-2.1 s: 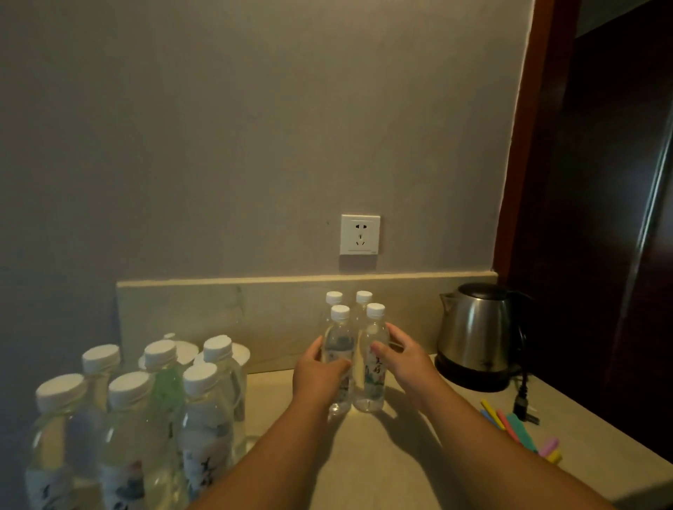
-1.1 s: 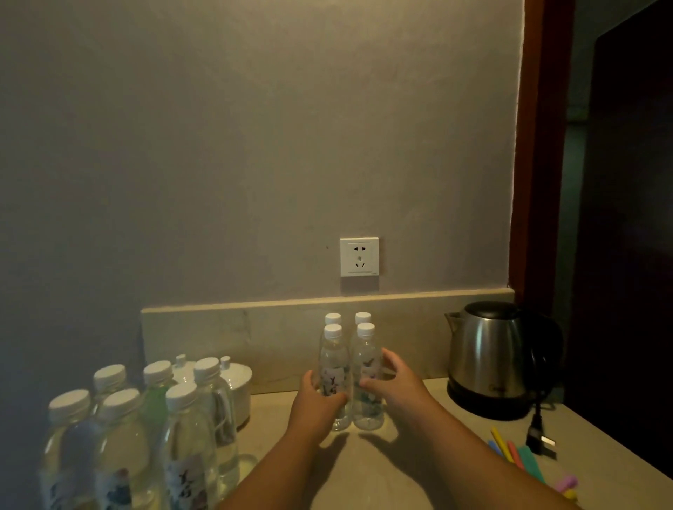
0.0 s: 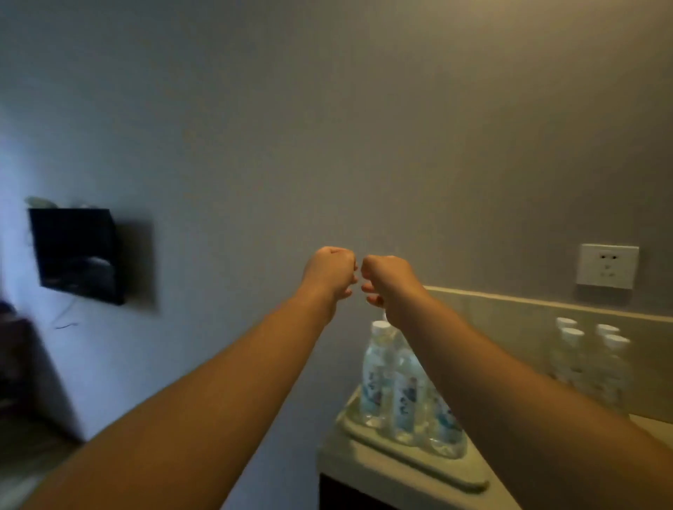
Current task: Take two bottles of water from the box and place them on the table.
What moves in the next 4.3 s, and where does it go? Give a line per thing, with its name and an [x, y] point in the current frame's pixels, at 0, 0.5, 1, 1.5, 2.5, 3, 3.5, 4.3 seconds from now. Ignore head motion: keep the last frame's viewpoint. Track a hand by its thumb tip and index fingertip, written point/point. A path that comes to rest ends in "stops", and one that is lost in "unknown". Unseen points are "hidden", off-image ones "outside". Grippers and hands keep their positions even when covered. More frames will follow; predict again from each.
clear water bottle with white cap: hidden hidden hidden hidden hidden hidden outside [150, 421]
clear water bottle with white cap: hidden hidden hidden hidden hidden hidden outside [169, 435]
left hand: [348, 261]/[358, 263] outside [19, 335]/[21, 340] [68, 373]/[70, 375] outside unknown
right hand: [366, 270]/[361, 271] [60, 335]/[61, 340] [72, 338]/[70, 345] [102, 379]/[97, 382] outside unknown

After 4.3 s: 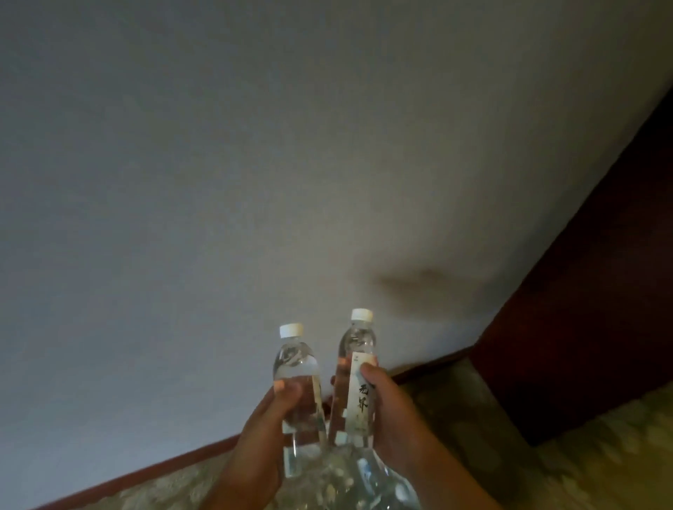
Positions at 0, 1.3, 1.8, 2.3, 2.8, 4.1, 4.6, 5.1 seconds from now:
clear water bottle with white cap: [300, 402] hidden hidden hidden outside outside hidden hidden
clear water bottle with white cap: [354, 381] hidden hidden hidden outside outside hidden hidden

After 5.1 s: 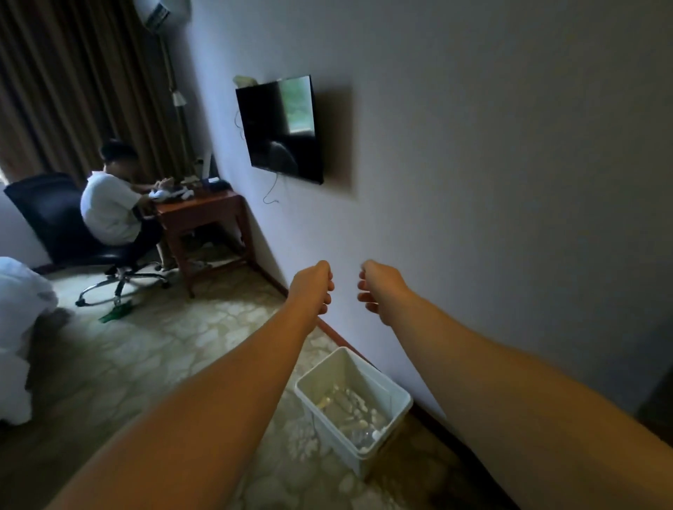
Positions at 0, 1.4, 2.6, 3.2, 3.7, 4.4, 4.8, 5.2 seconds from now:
clear water bottle with white cap: hidden hidden hidden [343, 395] [351, 380] [376, 299] [404, 240] [513, 226]
clear water bottle with white cap: hidden hidden hidden [356, 403] [361, 386] [387, 308] [423, 254] [554, 250]
left hand: [325, 275]/[331, 283] [352, 319]/[353, 322] [331, 402]/[327, 396] [346, 391]/[345, 390] [353, 371]/[357, 377] [377, 289]/[383, 291] [403, 228]/[423, 234] [515, 204]/[562, 218]
right hand: [364, 271]/[358, 281] [359, 323]/[354, 325] [354, 418]/[360, 424] [351, 401]/[355, 396] [360, 377]/[360, 379] [386, 298]/[395, 303] [424, 242]/[445, 249] [556, 220]/[628, 240]

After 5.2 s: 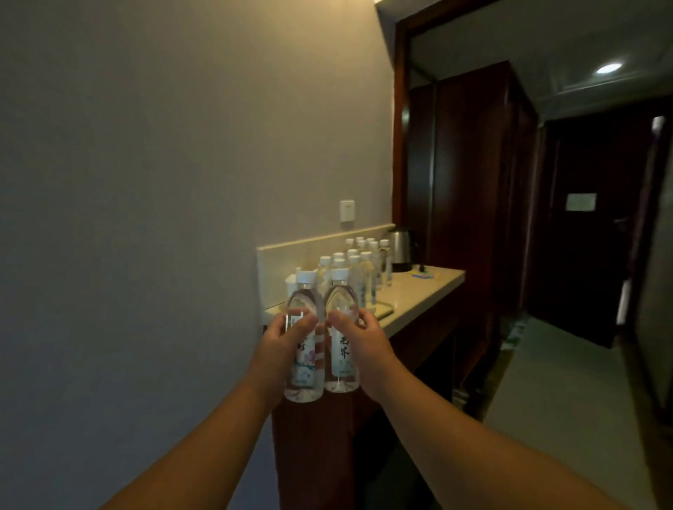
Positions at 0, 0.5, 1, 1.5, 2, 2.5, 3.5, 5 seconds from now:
clear water bottle with white cap: [305, 336] [426, 273] [406, 261] [397, 269] [394, 267] [395, 267] [423, 255] hidden
clear water bottle with white cap: [341, 331] [455, 270] [433, 254] [413, 263] [405, 263] [405, 263] [432, 251] hidden
left hand: [316, 319]/[313, 316] [442, 260]/[421, 258] [419, 250]/[399, 247] [403, 259]/[389, 259] [397, 264]/[383, 259] [397, 264]/[384, 258] [389, 212]/[388, 214] outside
right hand: [328, 316]/[340, 309] [447, 256]/[448, 254] [427, 248]/[429, 241] [404, 260]/[404, 253] [397, 263]/[393, 258] [396, 263]/[393, 258] [390, 227]/[392, 221] outside

